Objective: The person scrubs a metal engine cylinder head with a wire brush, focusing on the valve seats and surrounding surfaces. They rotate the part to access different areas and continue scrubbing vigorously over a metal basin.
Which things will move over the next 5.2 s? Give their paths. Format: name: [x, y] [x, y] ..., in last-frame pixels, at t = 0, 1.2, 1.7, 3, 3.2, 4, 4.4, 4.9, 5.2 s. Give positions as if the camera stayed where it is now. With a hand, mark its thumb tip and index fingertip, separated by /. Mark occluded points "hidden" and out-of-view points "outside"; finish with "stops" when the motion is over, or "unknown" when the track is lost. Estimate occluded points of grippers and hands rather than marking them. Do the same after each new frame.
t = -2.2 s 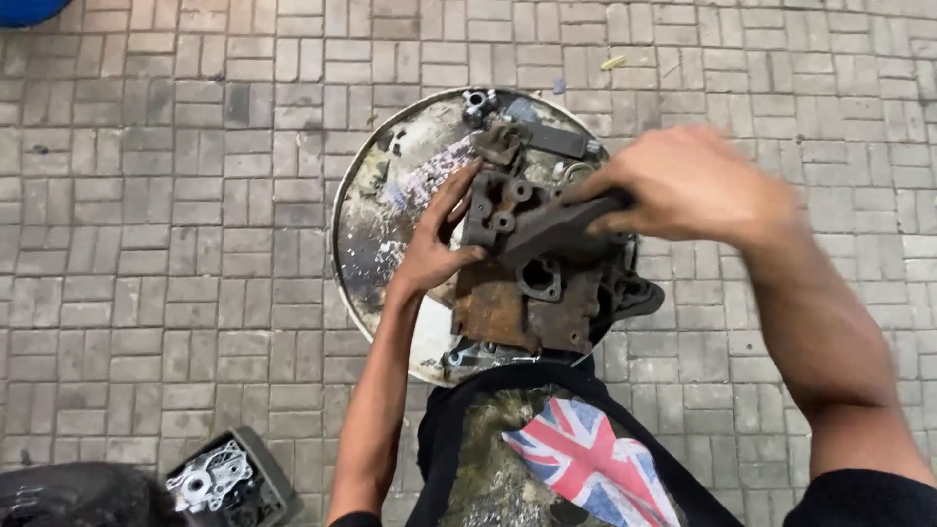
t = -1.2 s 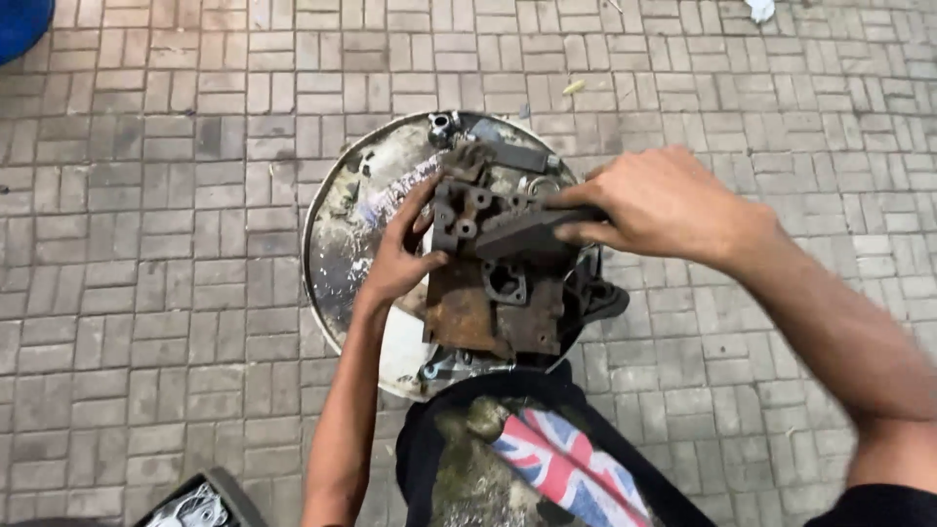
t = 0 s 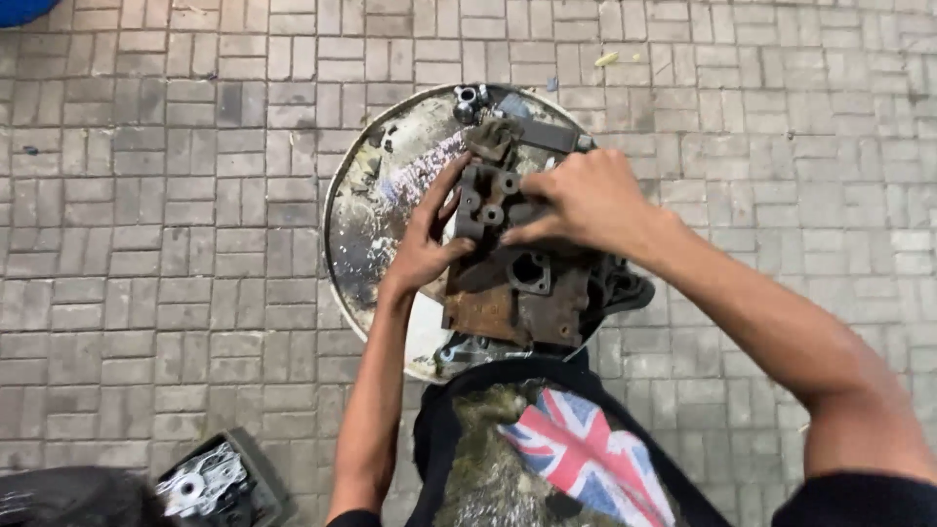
rusty metal cylinder head: [521, 259] [529, 262] [530, 262] [532, 263] [532, 265] [531, 267] [538, 262] stops
wire brush: [505, 246] [540, 218] [514, 238] [543, 201] [504, 257] [532, 230] [538, 213] [521, 220] [543, 201]
left hand: [481, 253]/[468, 155] [459, 240]/[461, 158] [462, 240]/[462, 158] [470, 233]/[468, 152] [467, 234]/[467, 152] [473, 223]/[464, 158] [479, 234]/[469, 159] [478, 239]/[471, 154] [466, 242]/[466, 164]
right hand: [508, 248]/[542, 207] [546, 213]/[606, 181] [517, 237]/[553, 200] [567, 199]/[608, 155] [513, 253]/[540, 211] [552, 238]/[574, 191] [553, 215]/[591, 171] [530, 227]/[568, 178] [568, 206]/[596, 155]

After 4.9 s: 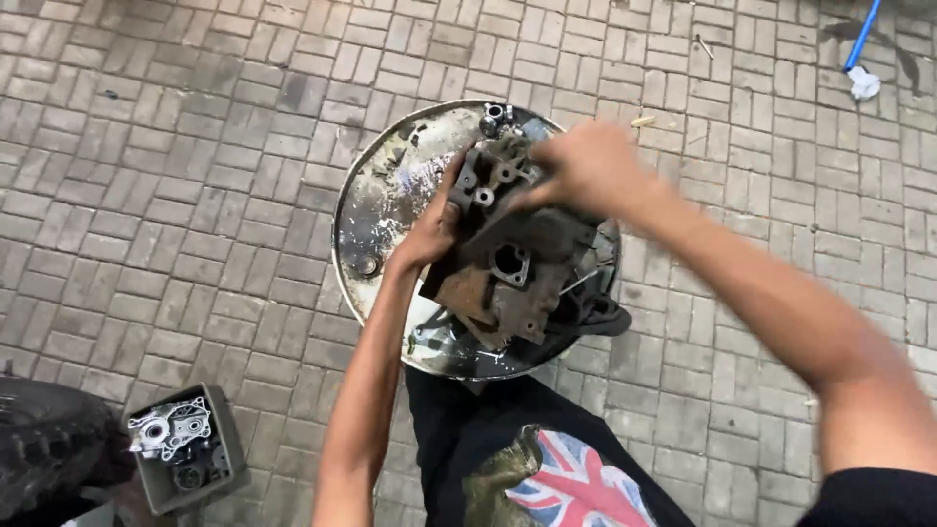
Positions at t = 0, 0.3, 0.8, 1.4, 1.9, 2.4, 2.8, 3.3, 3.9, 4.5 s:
wire brush: [502, 214] [526, 204] [491, 237] [531, 190] [516, 207] [484, 244] [495, 230] [524, 207] [516, 219] [489, 249]
right hand: [507, 220]/[552, 188] [546, 211]/[580, 174] [495, 235]/[523, 197] [546, 184]/[601, 165] [525, 209]/[568, 185] [491, 236]/[522, 205] [500, 221]/[541, 194] [543, 207]/[581, 170] [533, 222]/[572, 189] [496, 235]/[536, 210]

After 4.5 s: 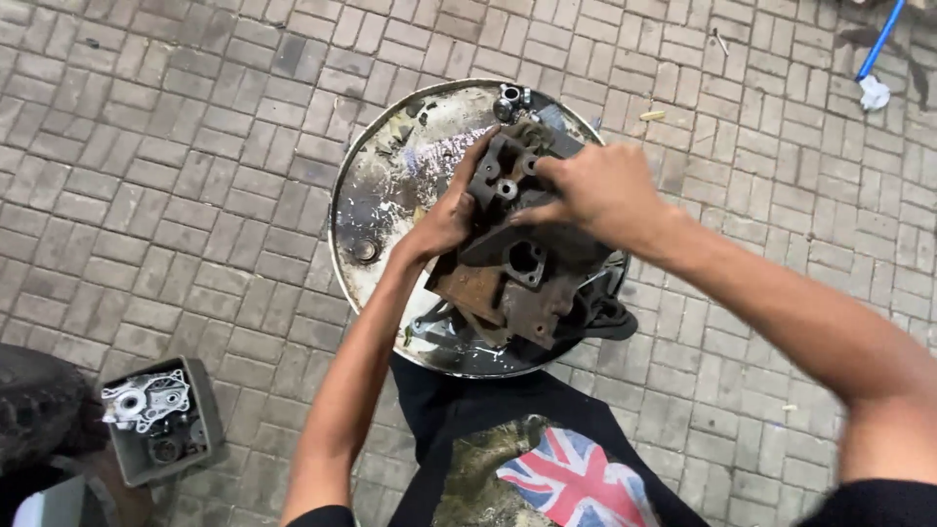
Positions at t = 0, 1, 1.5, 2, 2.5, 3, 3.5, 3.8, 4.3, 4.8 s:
rusty metal cylinder head: [527, 244] [540, 242] [534, 230] [529, 229] [526, 230] [527, 233] [524, 223] [525, 229] [523, 221] [526, 230]
wire brush: [507, 239] [555, 260] [534, 257] [552, 268] [582, 275] [548, 248] [558, 253] [540, 247] [588, 252] [544, 240]
left hand: [463, 200]/[496, 130] [465, 204]/[495, 132] [475, 201]/[497, 122] [469, 217]/[502, 127] [478, 219]/[502, 125] [483, 219]/[499, 127] [484, 203]/[501, 120] [484, 190]/[501, 127] [479, 183]/[500, 130] [491, 192]/[506, 126]
right hand: [516, 225]/[560, 200] [591, 290]/[598, 261] [557, 280]/[572, 255] [578, 300]/[596, 282] [606, 297]/[630, 284] [562, 263]/[588, 251] [573, 268]/[596, 250] [557, 258]/[584, 244] [606, 266]/[629, 248] [563, 252]/[582, 235]

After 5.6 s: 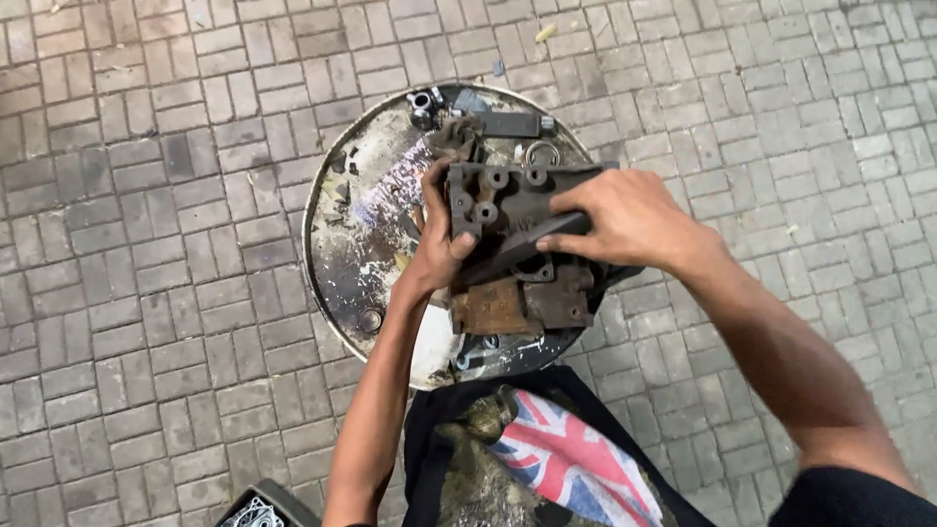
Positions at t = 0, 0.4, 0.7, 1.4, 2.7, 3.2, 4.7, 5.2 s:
wire brush: [521, 247] [531, 246] [512, 251] [515, 249] [565, 216] [520, 252] [545, 255] [589, 251]
right hand: [539, 252]/[548, 210] [546, 248]/[554, 233] [524, 251]/[536, 220] [532, 251]/[541, 222] [595, 217]/[595, 195] [537, 253]/[556, 238] [564, 263]/[590, 241] [614, 256]/[639, 239]

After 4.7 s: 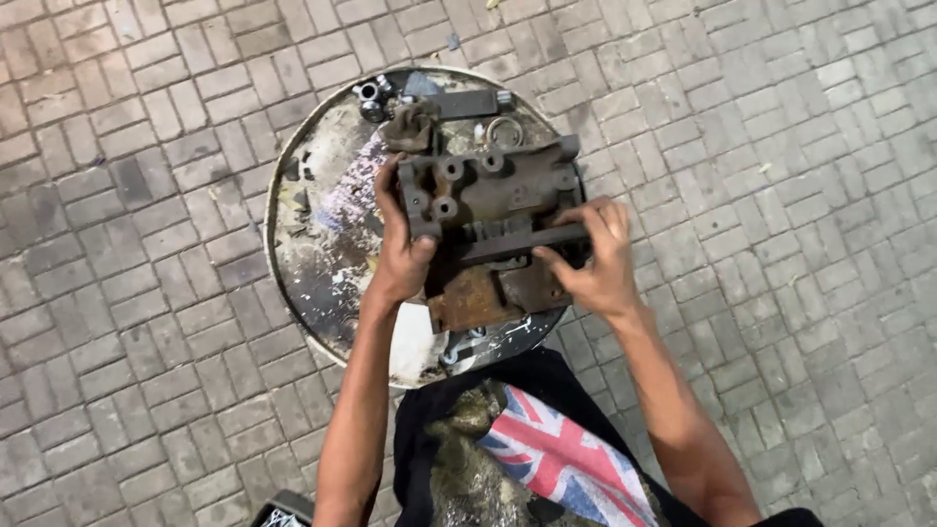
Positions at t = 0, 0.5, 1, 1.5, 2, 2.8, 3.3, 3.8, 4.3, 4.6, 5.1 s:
wire brush: [515, 244] [560, 234] [516, 240] [530, 236] [560, 227] [509, 244] [527, 235] [569, 222] [525, 229] [530, 232] [515, 240]
right hand: [535, 250]/[558, 224] [585, 236]/[608, 215] [535, 241]/[557, 216] [552, 240]/[575, 210] [580, 228]/[604, 199] [527, 248]/[547, 217] [550, 239]/[577, 207] [589, 225]/[614, 202] [546, 232]/[571, 207] [547, 237]/[568, 210] [535, 239]/[554, 213]

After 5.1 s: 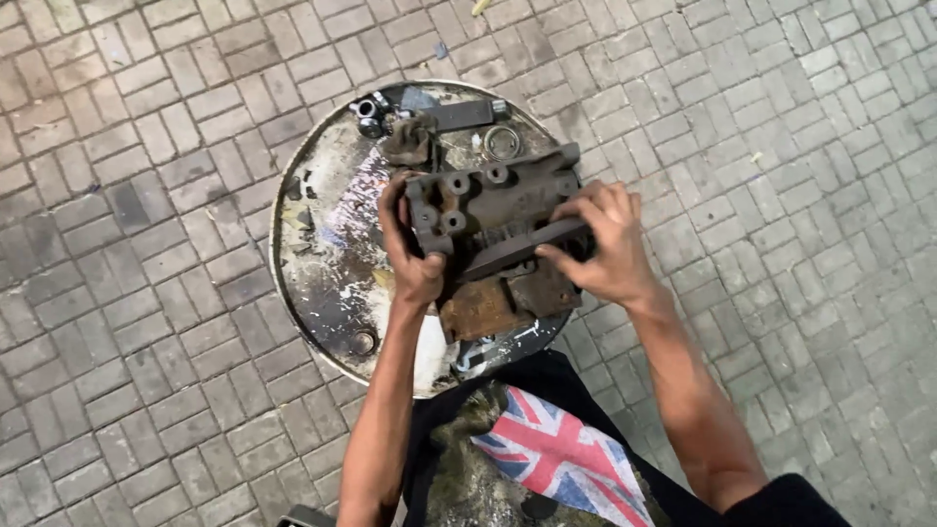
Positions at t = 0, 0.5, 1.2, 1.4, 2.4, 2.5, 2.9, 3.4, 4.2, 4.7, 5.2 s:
rusty metal cylinder head: [495, 243] [498, 242] [496, 244] [497, 246] [496, 247] [496, 247] [500, 248] [500, 248] [505, 247] [509, 244] [521, 248]
wire brush: [521, 247] [583, 224] [569, 224] [530, 243] [550, 235] [572, 228] [578, 226] [644, 224] [649, 276] [667, 257] [651, 217]
left hand: [438, 270]/[401, 180] [440, 263]/[397, 178] [445, 262]/[403, 177] [445, 262]/[401, 178] [446, 261]/[398, 180] [439, 259]/[393, 177] [446, 263]/[406, 177] [438, 260]/[397, 177] [447, 257]/[406, 175] [438, 251]/[400, 174] [449, 259]/[408, 180]
right hand: [541, 246]/[559, 220] [604, 229]/[629, 201] [581, 237]/[602, 203] [546, 249]/[565, 217] [567, 240]/[592, 210] [593, 231]/[615, 206] [594, 232]/[614, 210] [660, 233]/[690, 216] [649, 294]/[629, 325] [659, 287]/[653, 328] [685, 215]/[624, 240]

